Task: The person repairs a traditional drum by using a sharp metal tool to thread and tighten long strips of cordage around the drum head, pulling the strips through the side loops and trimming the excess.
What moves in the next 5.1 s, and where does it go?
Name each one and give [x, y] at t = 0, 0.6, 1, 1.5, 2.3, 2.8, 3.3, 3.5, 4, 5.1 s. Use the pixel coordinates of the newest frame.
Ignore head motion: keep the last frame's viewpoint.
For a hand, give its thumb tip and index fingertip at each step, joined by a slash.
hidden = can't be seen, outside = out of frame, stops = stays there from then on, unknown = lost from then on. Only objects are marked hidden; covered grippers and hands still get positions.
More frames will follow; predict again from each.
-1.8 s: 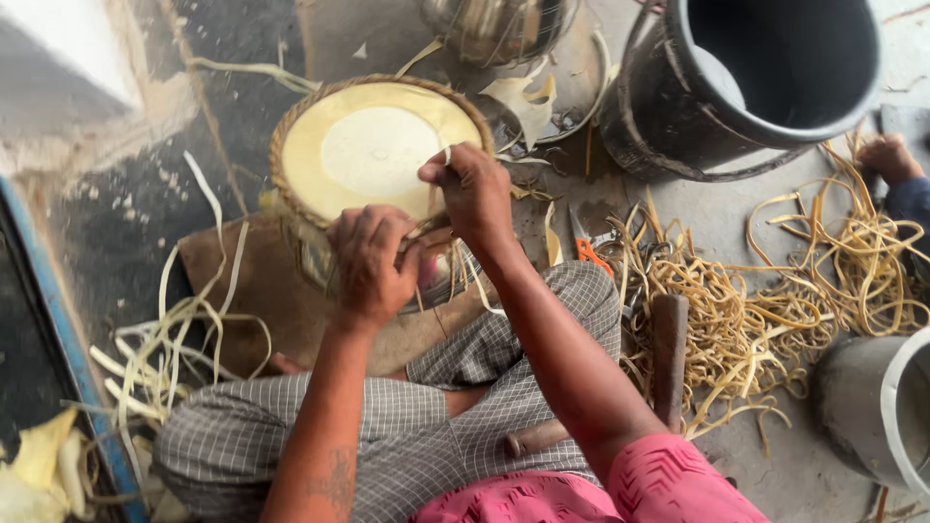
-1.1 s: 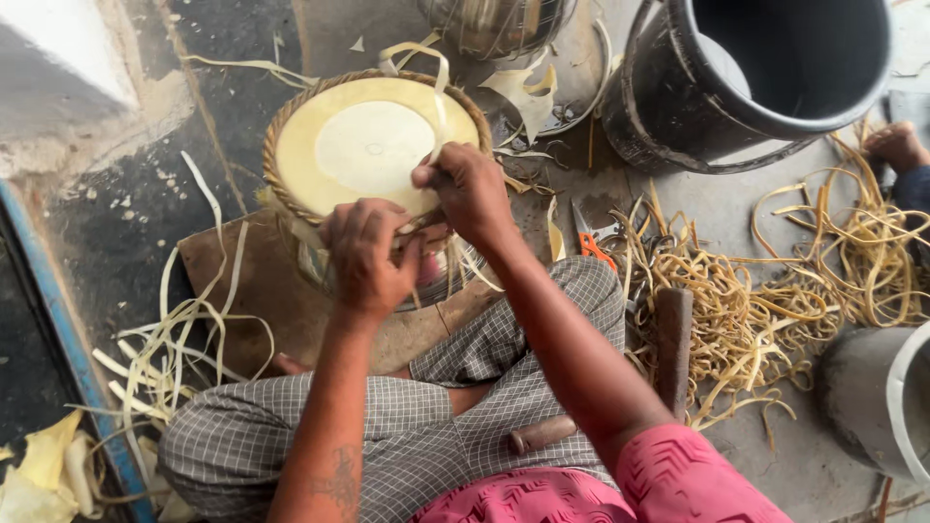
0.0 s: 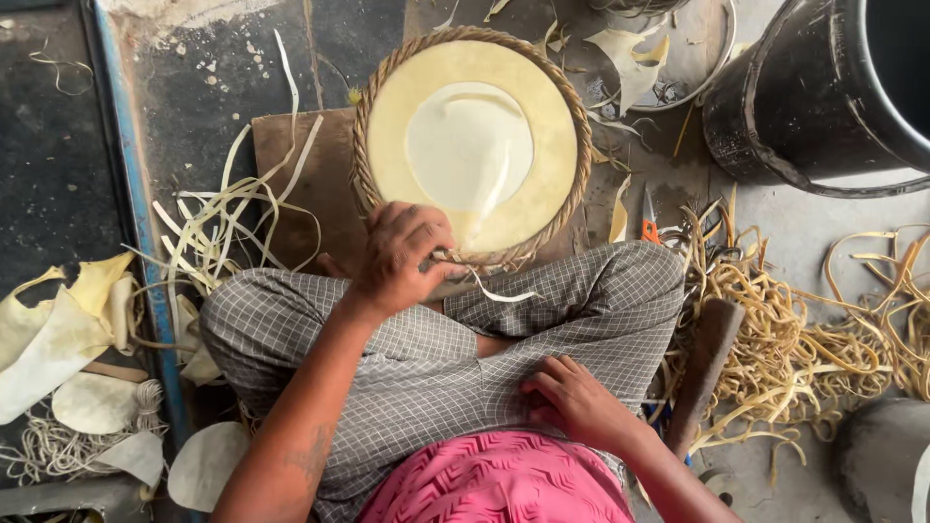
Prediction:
wooden-handled metal awl: [541, 402] [585, 155] [525, 126] [519, 160] [441, 154] [520, 243] [464, 184] [483, 173] stops
pale rawhide lacing strip: [487, 211] [468, 105] [468, 105] [468, 105] [468, 105] [505, 194] [453, 117] [448, 92] [451, 342] [454, 300]
left hand: [464, 270]/[450, 244] [470, 221]/[457, 227] [475, 217]/[465, 221] [467, 214]/[464, 211] [457, 202]/[447, 196] [444, 279]/[440, 277] [456, 280]/[444, 277] [461, 281]/[445, 283] [432, 289]/[445, 301] [446, 281]/[448, 267]
right hand: [533, 415]/[527, 389] [689, 123]/[645, 128] [602, 120]/[587, 111] [552, 200]/[564, 165] [500, 157]/[515, 199] [534, 283]/[565, 240] [462, 224]/[467, 195] [495, 222]/[500, 192] [482, 350]/[472, 357] [457, 127]/[481, 87]

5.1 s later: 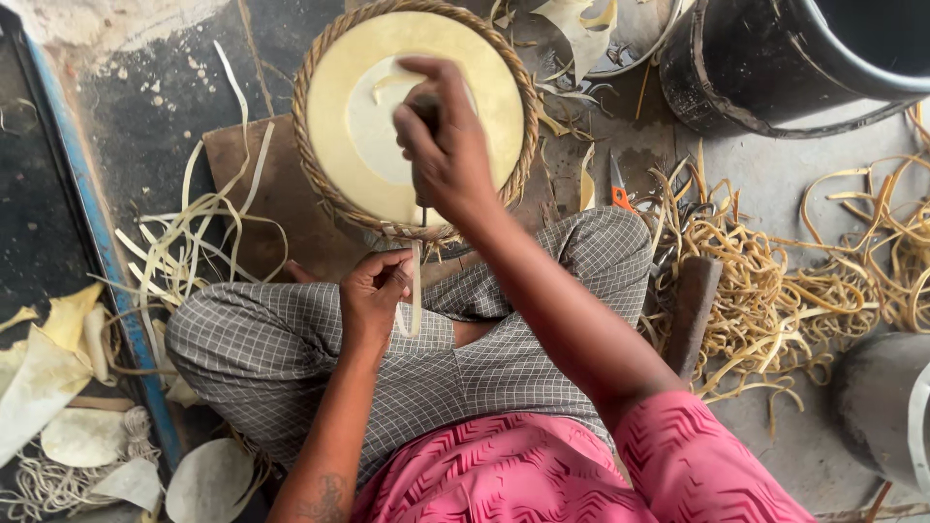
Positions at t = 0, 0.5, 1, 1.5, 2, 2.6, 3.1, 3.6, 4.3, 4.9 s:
drum with cream head and braided rim: [416, 123] [416, 123] [416, 123] [414, 108] [435, 141] [429, 125] [422, 129] [412, 135] [416, 132] [415, 128]
wooden-handled metal awl: [424, 153] [416, 151] [426, 145] [415, 100] [624, 28] [528, 375] [528, 375] [528, 375] [564, 265] [499, 127]
pale rawhide lacing strip: [416, 283] [413, 282] [422, 258] [409, 245] [444, 137] [461, 149] [477, 192] [484, 188] [463, 154] [463, 154]
left hand: [412, 267]/[413, 253] [415, 265]/[420, 258] [413, 236]/[416, 220] [433, 223]/[452, 200] [451, 260]/[463, 249] [457, 238]/[455, 221] [456, 243]/[444, 221] [457, 241]/[443, 237] [460, 256]/[447, 227] [459, 247]/[450, 227]
right hand: [390, 106]/[408, 62] [386, 92]/[397, 84] [397, 105]/[413, 62] [422, 18]/outside [592, 116]/[540, 59] [462, 236]/[464, 206] [475, 223]/[490, 188] [524, 139]/[516, 147] [554, 293]/[545, 260] [543, 115]/[576, 84]

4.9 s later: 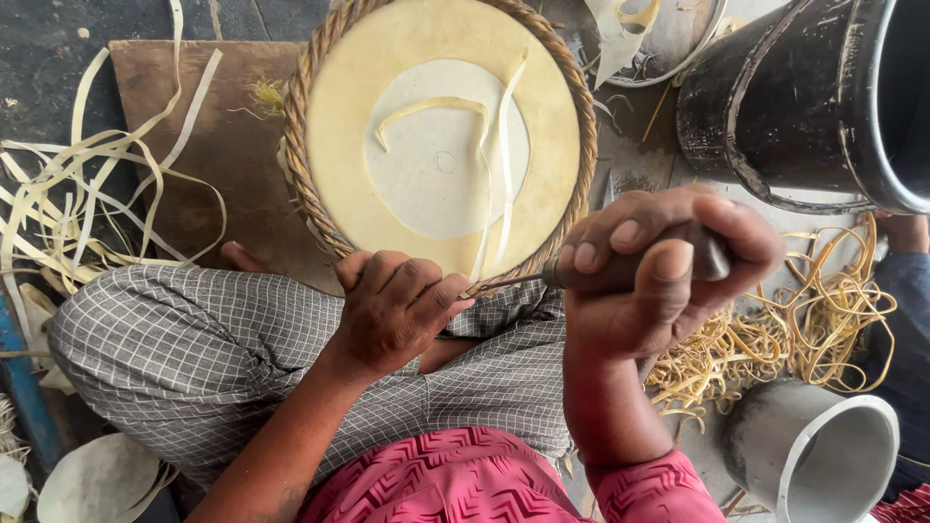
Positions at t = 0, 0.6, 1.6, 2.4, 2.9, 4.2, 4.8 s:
drum with cream head and braided rim: [440, 145] [436, 146] [437, 152] [434, 199] [484, 221] [442, 173] [441, 180]
wooden-handled metal awl: [618, 267] [585, 363] [502, 380] [530, 430] [524, 377] [491, 366] hidden
pale rawhide lacing strip: [496, 189] [496, 189] [493, 168] [476, 323] [505, 294] [465, 217] [467, 255]
left hand: [468, 300]/[465, 283] [469, 299]/[461, 290] [488, 252]/[472, 232] [440, 273]/[436, 275] [507, 375]/[481, 383] [440, 269]/[424, 275] [442, 292]/[432, 284]
right hand: [680, 266]/[710, 214] [581, 393]/[558, 316] [517, 386]/[505, 341] [560, 463]/[537, 454] [503, 383]/[511, 377] [472, 389]/[471, 333] [544, 477]/[532, 450]

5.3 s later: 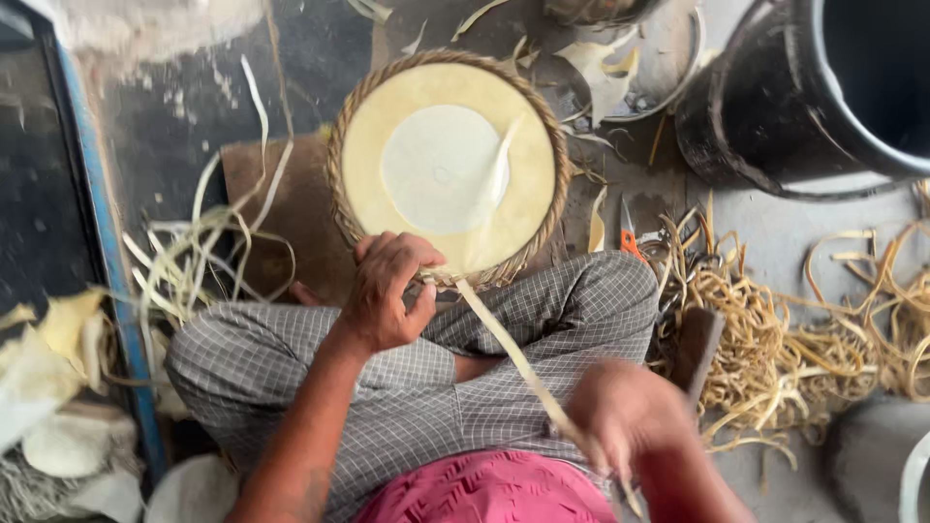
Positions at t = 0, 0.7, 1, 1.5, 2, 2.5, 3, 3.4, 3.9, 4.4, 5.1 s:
drum with cream head and braided rim: [448, 169] [457, 166] [451, 160] [454, 175] [437, 155] [422, 137] [415, 130] [413, 128] [421, 141] [436, 163] [436, 163]
wooden-handled metal awl: hidden [564, 418] [591, 410] [576, 436] [691, 277] [522, 160] [442, 141] [551, 284] [531, 327] [504, 363] [504, 363]
pale rawhide lacing strip: [509, 346] [481, 299] [475, 287] [475, 287] [475, 287] [475, 287] [475, 287] [475, 287] [475, 287] [489, 251] [514, 279]
left hand: [435, 283]/[441, 255] [458, 288]/[453, 274] [459, 290]/[453, 271] [466, 303]/[462, 277] [470, 295]/[469, 271] [472, 284]/[467, 273] [477, 282]/[467, 268] [471, 279]/[465, 265] [473, 283]/[469, 266] [510, 243]/[504, 236] [497, 300]/[482, 286]
right hand: [580, 406]/[573, 416] [509, 327]/[509, 323] [523, 441]/[499, 424] [576, 394]/[567, 386] [727, 286]/[757, 246] [584, 137]/[614, 103] [473, 147]/[491, 113] [594, 335]/[587, 293] [552, 356]/[542, 316] [539, 340]/[526, 314] [535, 332]/[538, 322]

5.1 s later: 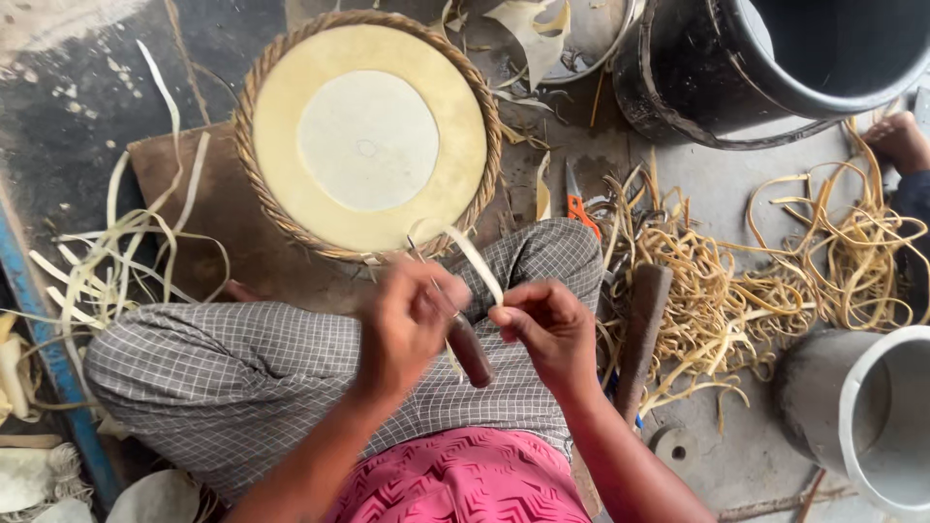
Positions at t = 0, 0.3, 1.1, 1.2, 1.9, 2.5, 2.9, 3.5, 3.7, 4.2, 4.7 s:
drum with cream head and braided rim: [368, 138] [368, 138] [391, 143] [390, 142] [407, 142] [398, 142] [397, 147] [394, 108] [394, 106] [381, 94] [390, 88]
wooden-handled metal awl: [465, 346] [465, 346] [467, 319] [466, 319] [499, 340] [530, 360] [615, 279] [509, 246] [508, 243] [509, 240] [535, 249]
pale rawhide lacing strip: [477, 261] [435, 283] [427, 257] [428, 257] [453, 276] [465, 306] [415, 114] [405, 66] [418, 66] [430, 72] [459, 74]
left hand: [459, 283]/[444, 269] [482, 315]/[474, 306] [423, 237]/[405, 243] [428, 238]/[409, 244] [415, 260]/[426, 248] [412, 262]/[415, 255] [429, 174]/[405, 182] [445, 105]/[412, 122] [451, 115]/[419, 130] [457, 121]/[430, 130] [509, 175]/[453, 149]
right hand: [501, 315]/[504, 304] [495, 323]/[492, 301] [459, 334]/[451, 304] [456, 334]/[450, 304] [509, 299]/[509, 294] [522, 348]/[530, 363] [611, 243]/[601, 216] [504, 273]/[517, 214] [501, 266]/[514, 210] [506, 267]/[516, 213] [533, 273]/[543, 216]

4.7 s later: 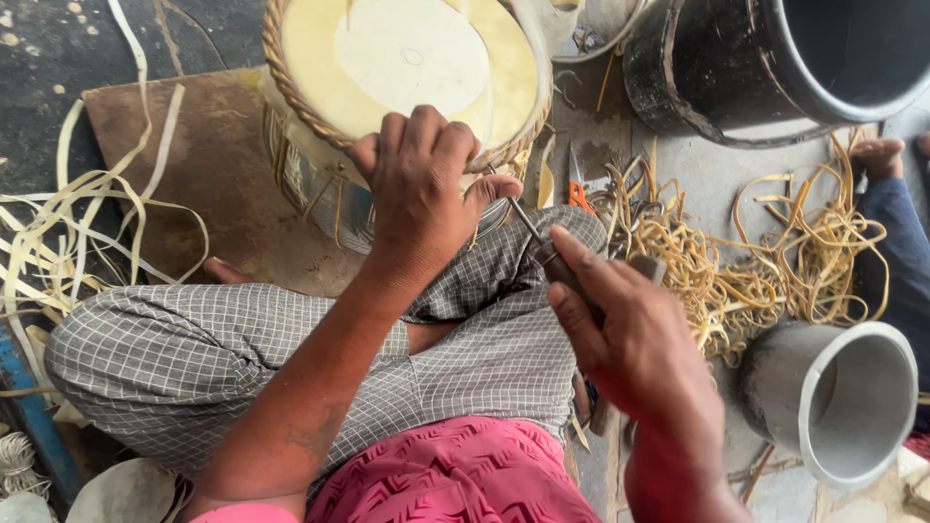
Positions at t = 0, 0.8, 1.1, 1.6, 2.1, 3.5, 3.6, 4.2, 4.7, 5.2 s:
drum with cream head and braided rim: [405, 94] [408, 112] [400, 108] [410, 122] [426, 146] [423, 193] [423, 193] [423, 193] [423, 187] [422, 182]
wooden-handled metal awl: [557, 264] [498, 235] [480, 247] [472, 254] [483, 354] [483, 354] [483, 354] [483, 354] [471, 331] [460, 334]
pale rawhide lacing strip: [472, 73] [450, 76] [409, 81] [473, 93] [560, 142] [456, 328] [470, 327] [459, 295] [425, 270] [428, 269]
left hand: [525, 184]/[463, 154] [452, 148]/[441, 143] [430, 141]/[414, 129] [451, 162]/[446, 162] [470, 222]/[476, 221] [492, 399]/[480, 365] [494, 385]/[480, 370] [475, 327]/[469, 323] [444, 289]/[436, 283] [465, 289]/[451, 279]
right hand: [554, 291]/[562, 228] [503, 262]/[494, 208] [466, 273]/[476, 210] [456, 272]/[475, 211] [554, 244]/[566, 171] [484, 399]/[481, 387] [486, 392]/[490, 373] [493, 394]/[497, 388] [464, 337]/[475, 302] [451, 346]/[455, 305]

